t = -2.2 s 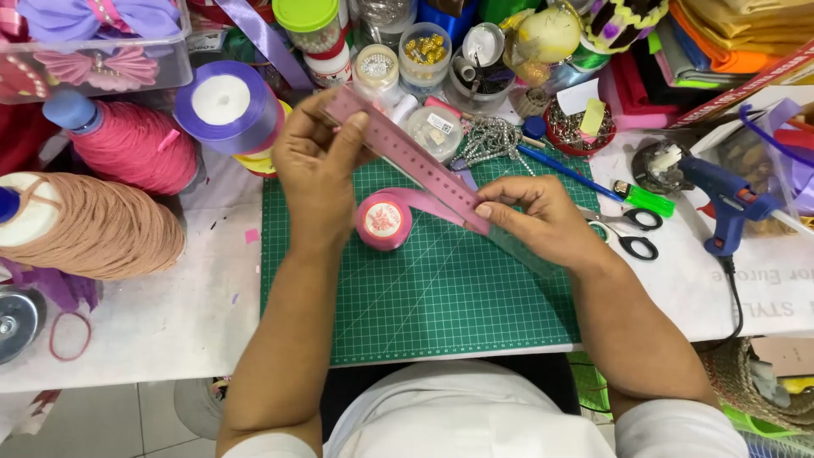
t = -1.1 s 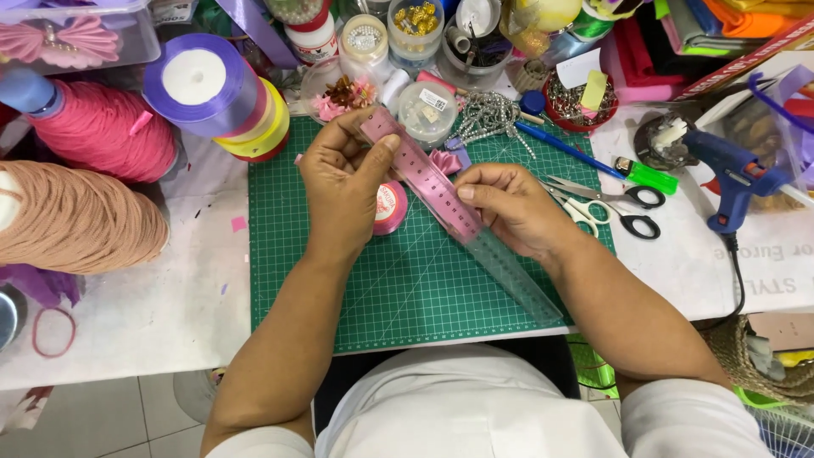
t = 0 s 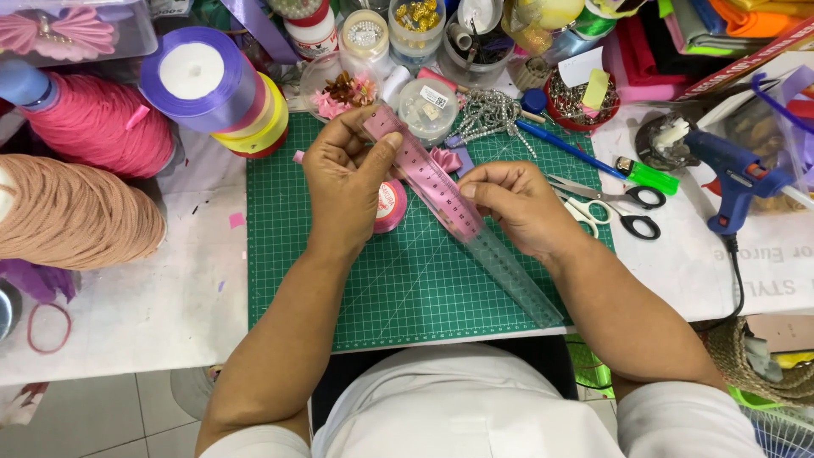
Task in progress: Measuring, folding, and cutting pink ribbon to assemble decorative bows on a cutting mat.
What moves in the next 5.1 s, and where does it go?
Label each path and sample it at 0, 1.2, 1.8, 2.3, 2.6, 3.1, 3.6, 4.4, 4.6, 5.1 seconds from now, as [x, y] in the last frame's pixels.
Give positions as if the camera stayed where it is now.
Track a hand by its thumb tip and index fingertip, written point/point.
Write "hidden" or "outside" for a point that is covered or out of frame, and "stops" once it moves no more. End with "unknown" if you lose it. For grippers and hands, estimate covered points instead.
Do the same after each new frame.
clear plastic ruler: [463, 216] [312, 224] [299, 207] [288, 192] [285, 201] [299, 192] stops
pink satin ribbon: [432, 186] [476, 185] [488, 182] [486, 185] [493, 181] [504, 171] [495, 153] [487, 169] stops
left hand: [396, 134]/[385, 113] [290, 105]/[285, 85] [357, 64]/[375, 51] [379, 138]/[399, 131] [402, 184]/[381, 149] [476, 231]/[458, 160] [494, 159]/[469, 89] [492, 180]/[476, 147] [501, 183]/[494, 147] [494, 171]/[496, 154]
right hand: [460, 188]/[451, 191] [492, 167]/[490, 164] [499, 160]/[494, 158] [490, 165]/[486, 160] [504, 159]/[501, 153] [514, 151]/[512, 143] [499, 154]/[510, 121] [494, 177]/[497, 156] [498, 172]/[499, 155] [494, 169]/[496, 154]

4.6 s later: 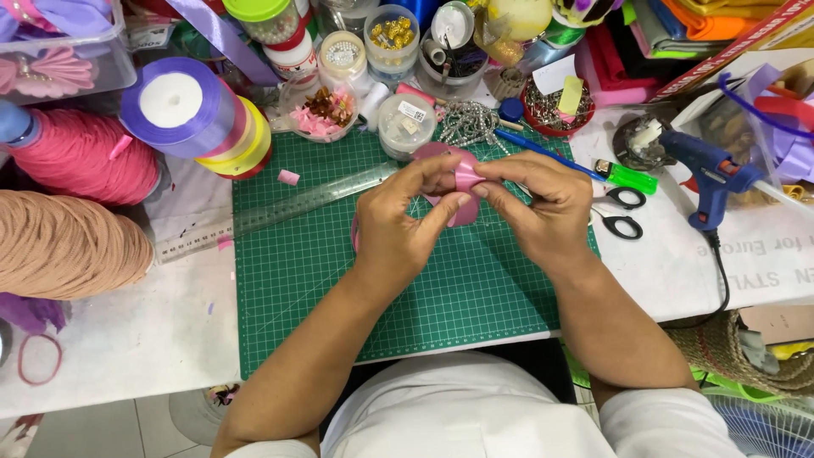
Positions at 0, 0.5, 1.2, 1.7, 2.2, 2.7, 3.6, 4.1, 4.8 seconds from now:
pink satin ribbon: [463, 181] [463, 185] [457, 194] [460, 184] [445, 177] [418, 178] [408, 178] [415, 172] [405, 164]
left hand: [474, 194]/[464, 160] [466, 182]/[466, 167] [459, 182]/[461, 178] [455, 183]/[462, 203] [423, 156]/[461, 161] [425, 164]/[426, 144] [405, 153]/[404, 126] [409, 150]/[406, 125] [393, 143]/[386, 115]
right hand: [472, 183]/[472, 166] [469, 180]/[468, 166] [468, 179]/[464, 171] [479, 167]/[478, 163] [460, 199]/[461, 201] [438, 216]/[438, 222] [432, 225]/[432, 220] [423, 229]/[428, 230] [432, 200]/[428, 218]

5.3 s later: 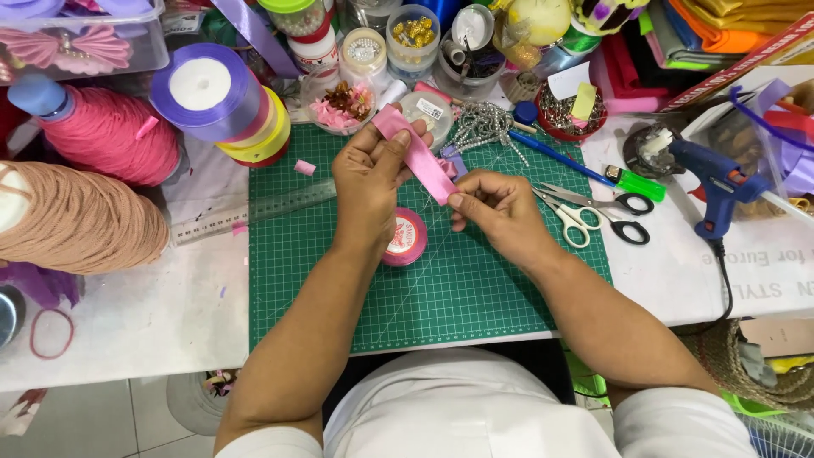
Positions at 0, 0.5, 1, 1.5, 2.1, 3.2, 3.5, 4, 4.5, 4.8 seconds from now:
pink satin ribbon: [420, 158] [439, 165] [473, 186] [473, 182] [470, 182] [471, 182] [471, 182] [473, 188] [469, 200] [467, 213]
left hand: [407, 135]/[400, 107] [445, 155]/[435, 115] [477, 194]/[476, 157] [469, 175]/[453, 138] [470, 175]/[461, 150] [468, 169]/[477, 162] [467, 169]/[475, 165] [471, 178]/[476, 176] [472, 183]/[468, 133] [474, 192]/[462, 122]
right hand: [447, 197]/[446, 203] [468, 179]/[467, 159] [483, 171]/[483, 174] [481, 171]/[484, 173] [479, 176]/[485, 164] [486, 164]/[483, 162] [487, 165]/[483, 165] [486, 169]/[483, 171] [485, 169]/[484, 170] [476, 182]/[476, 171]

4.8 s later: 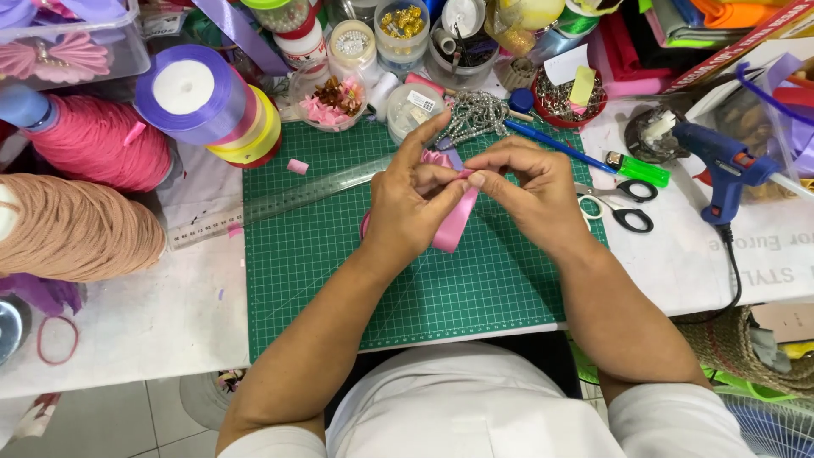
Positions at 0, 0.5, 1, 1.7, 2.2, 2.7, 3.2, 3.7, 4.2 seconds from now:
pink satin ribbon: [458, 207] [479, 189] [505, 166] [496, 161] [510, 159] [509, 161] [504, 159] stops
left hand: [465, 185]/[448, 113] [450, 160]/[466, 135] [463, 172]/[480, 135] [494, 205]/[465, 169] [474, 186]/[476, 172] [479, 202]/[493, 158] [482, 186]/[483, 161] [479, 186]/[477, 176] [472, 181]/[471, 173]
right hand: [467, 175]/[466, 164] [497, 142]/[496, 138] [542, 115]/[538, 118] [542, 114]/[540, 116] [551, 117]/[544, 119] [553, 109]/[551, 110] [550, 112]/[548, 117] [550, 112]/[548, 115] [548, 112]/[551, 111]

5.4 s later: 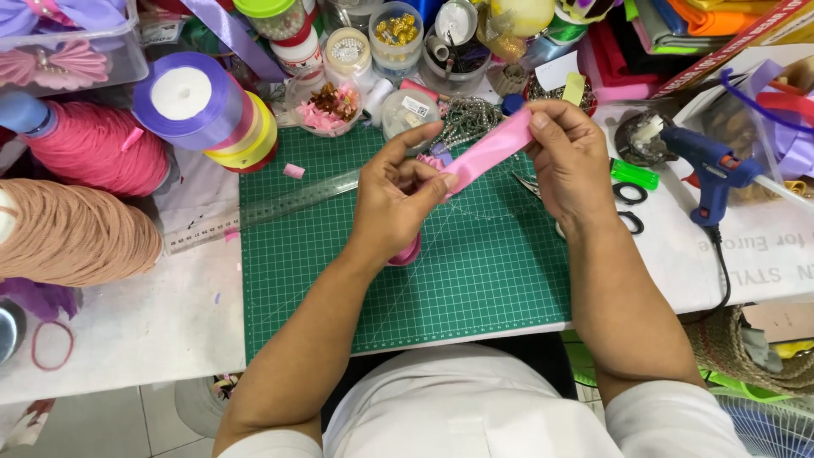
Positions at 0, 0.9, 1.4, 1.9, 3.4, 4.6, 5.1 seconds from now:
pink satin ribbon: [487, 153] [451, 149] [452, 153] [463, 161] [452, 159] stops
left hand: [456, 180]/[441, 122] [446, 164]/[416, 119] [451, 168]/[428, 122] [456, 178]/[459, 169] [454, 182]/[457, 162] [455, 182]/[456, 166] [447, 173]/[450, 166]
right hand: [532, 112]/[528, 107] [447, 176]/[448, 178] [453, 173]/[455, 180] [467, 174]/[472, 179] [458, 179]/[466, 154] [464, 170]/[461, 160] [461, 170]/[454, 160]

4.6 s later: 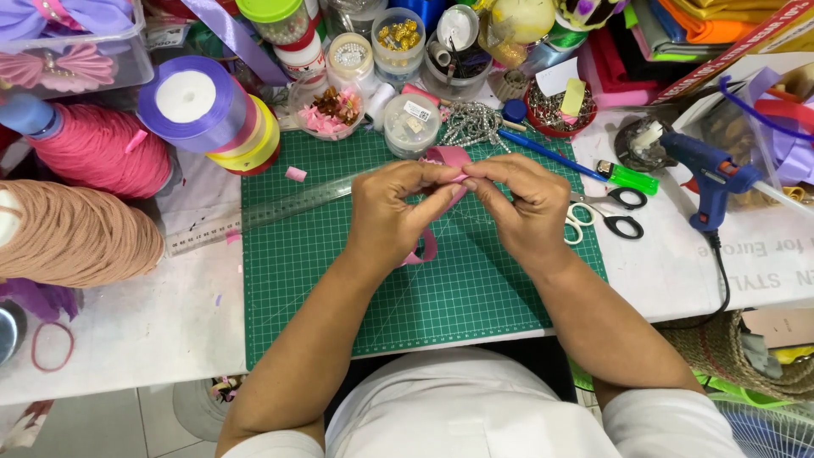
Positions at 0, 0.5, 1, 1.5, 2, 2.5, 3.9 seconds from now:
pink satin ribbon: [453, 167] [452, 168] [451, 167] [457, 188] [454, 177] [470, 163] [443, 176]
left hand: [458, 187]/[460, 171] [450, 177]/[454, 170] [450, 178]/[456, 172] [455, 175]/[455, 177] [466, 223]/[496, 220] [445, 145]/[503, 161] [464, 195]/[476, 211]
right hand: [467, 175]/[464, 165] [464, 175]/[457, 165] [466, 170]/[456, 163] [466, 168]/[461, 169] [493, 156]/[487, 155] [482, 170]/[484, 175] [452, 191]/[481, 136]

